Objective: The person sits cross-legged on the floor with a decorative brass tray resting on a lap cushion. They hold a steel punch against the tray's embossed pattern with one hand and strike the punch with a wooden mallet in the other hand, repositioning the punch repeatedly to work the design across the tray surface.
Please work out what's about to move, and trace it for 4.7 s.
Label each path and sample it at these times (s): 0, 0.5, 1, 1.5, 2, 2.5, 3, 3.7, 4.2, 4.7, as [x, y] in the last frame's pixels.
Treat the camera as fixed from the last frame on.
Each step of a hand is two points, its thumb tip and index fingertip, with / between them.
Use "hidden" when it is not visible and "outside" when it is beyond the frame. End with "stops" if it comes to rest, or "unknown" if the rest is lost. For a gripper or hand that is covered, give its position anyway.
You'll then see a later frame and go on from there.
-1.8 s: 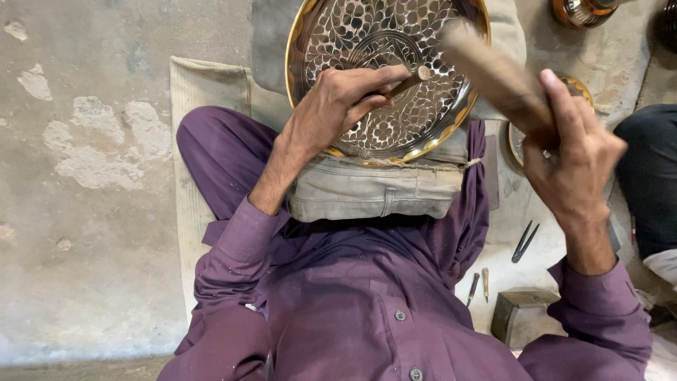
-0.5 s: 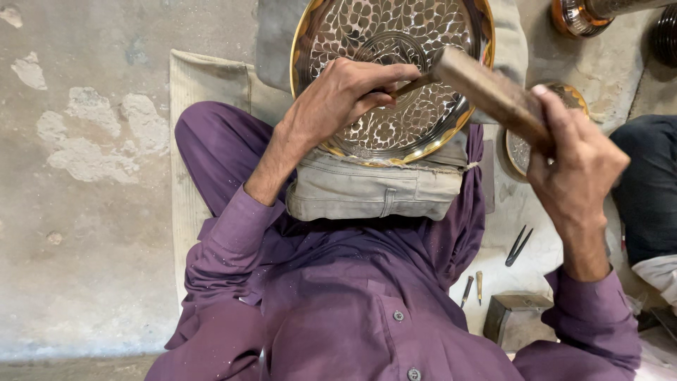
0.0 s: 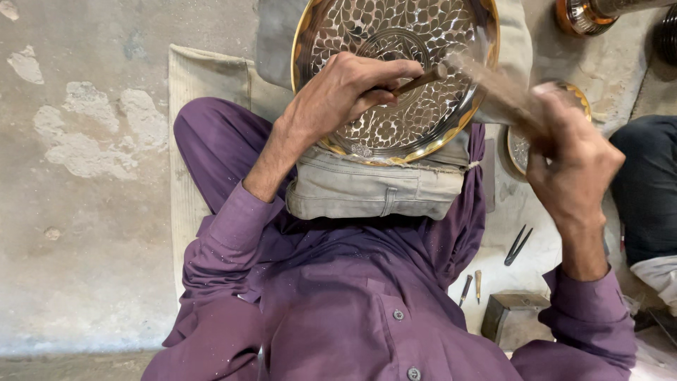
wooden mallet stick: [511, 105] [514, 107] [554, 121] [601, 98] [579, 95] [590, 98] [523, 99] [540, 124] [504, 113] [590, 99]
left hand: [392, 98]/[422, 61] [393, 102]/[423, 65] [393, 102]/[422, 64] [393, 103]/[421, 64] [393, 107]/[426, 67] [391, 104]/[420, 67] [392, 108]/[422, 69] [395, 103]/[423, 68] [391, 105]/[421, 74] [392, 106]/[419, 69]
right hand: [544, 138]/[556, 91] [539, 136]/[551, 98] [534, 137]/[548, 98] [544, 131]/[563, 91] [534, 135]/[565, 100] [534, 132]/[566, 93] [546, 142]/[556, 102] [529, 133]/[545, 105] [520, 138]/[544, 107] [535, 143]/[575, 102]

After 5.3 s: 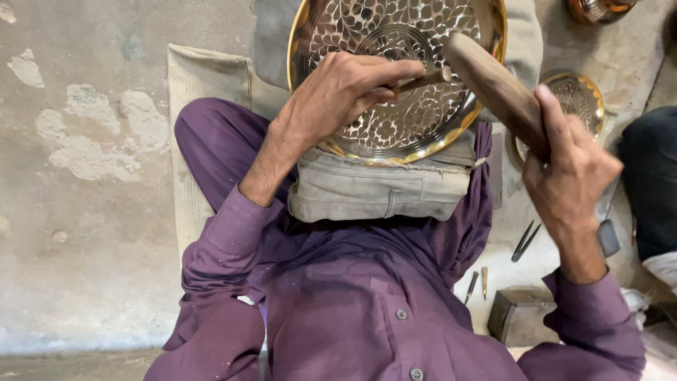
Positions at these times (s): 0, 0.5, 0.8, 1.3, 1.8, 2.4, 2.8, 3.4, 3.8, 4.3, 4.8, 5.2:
steel punch: [423, 80] [420, 81] [420, 82] [395, 68] [401, 62] [405, 60] [408, 61] stops
wooden mallet stick: [508, 101] [529, 113] [508, 107] [582, 150] [574, 62] [516, 66] [581, 49] [565, 70] [515, 64] [512, 69] [507, 74] [575, 66]
left hand: [395, 99]/[424, 63] [392, 99]/[420, 63] [392, 98]/[422, 69] [380, 89]/[397, 46] [386, 87]/[399, 42] [392, 85]/[405, 42] [390, 85]/[407, 40] [392, 84]/[410, 40] [392, 87]/[408, 39] [394, 85]/[411, 39] [393, 88]/[411, 44] [392, 87]/[412, 45]
right hand: [546, 135]/[553, 99] [547, 135]/[563, 94] [545, 141]/[567, 96] [493, 165]/[540, 132] [530, 119]/[586, 73] [574, 106]/[581, 51] [576, 115]/[611, 63] [561, 116]/[570, 57] [571, 102]/[579, 60] [570, 103]/[576, 53] [563, 107]/[570, 59] [556, 112]/[601, 59]

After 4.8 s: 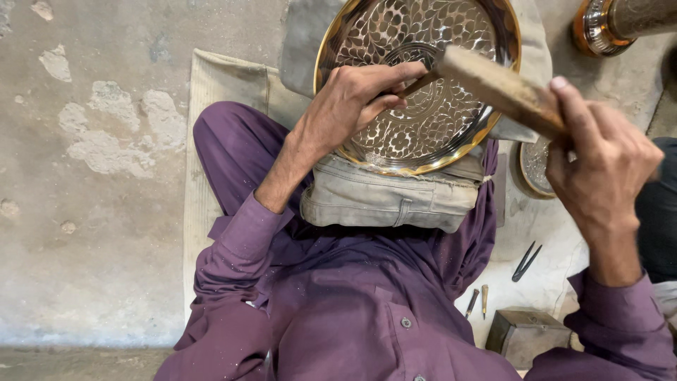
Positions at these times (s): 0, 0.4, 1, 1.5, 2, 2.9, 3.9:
steel punch: [421, 83] [422, 82] [426, 82] [424, 87] [427, 90] [426, 98] [332, 47]
wooden mallet stick: [513, 97] [579, 94] [519, 99] [517, 105] [529, 113] [529, 139] [597, 199]
left hand: [403, 103]/[423, 63] [402, 103]/[423, 64] [403, 104]/[427, 64] [401, 106]/[428, 69] [397, 101]/[430, 74] [400, 109]/[435, 84] [342, 71]/[332, 35]
right hand: [566, 131]/[574, 87] [559, 136]/[604, 88] [554, 134]/[571, 94] [553, 146]/[567, 98] [542, 148]/[566, 115] [521, 175]/[538, 138] [524, 192]/[566, 179]

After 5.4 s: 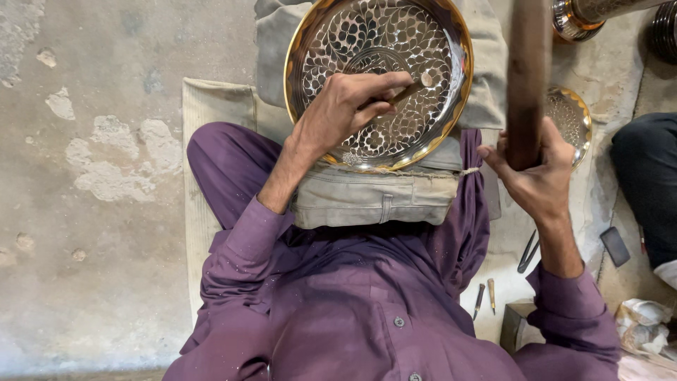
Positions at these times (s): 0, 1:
wooden mallet stick: [527, 83] [499, 90]
right hand: [480, 153]/[508, 142] [499, 135]/[531, 110]

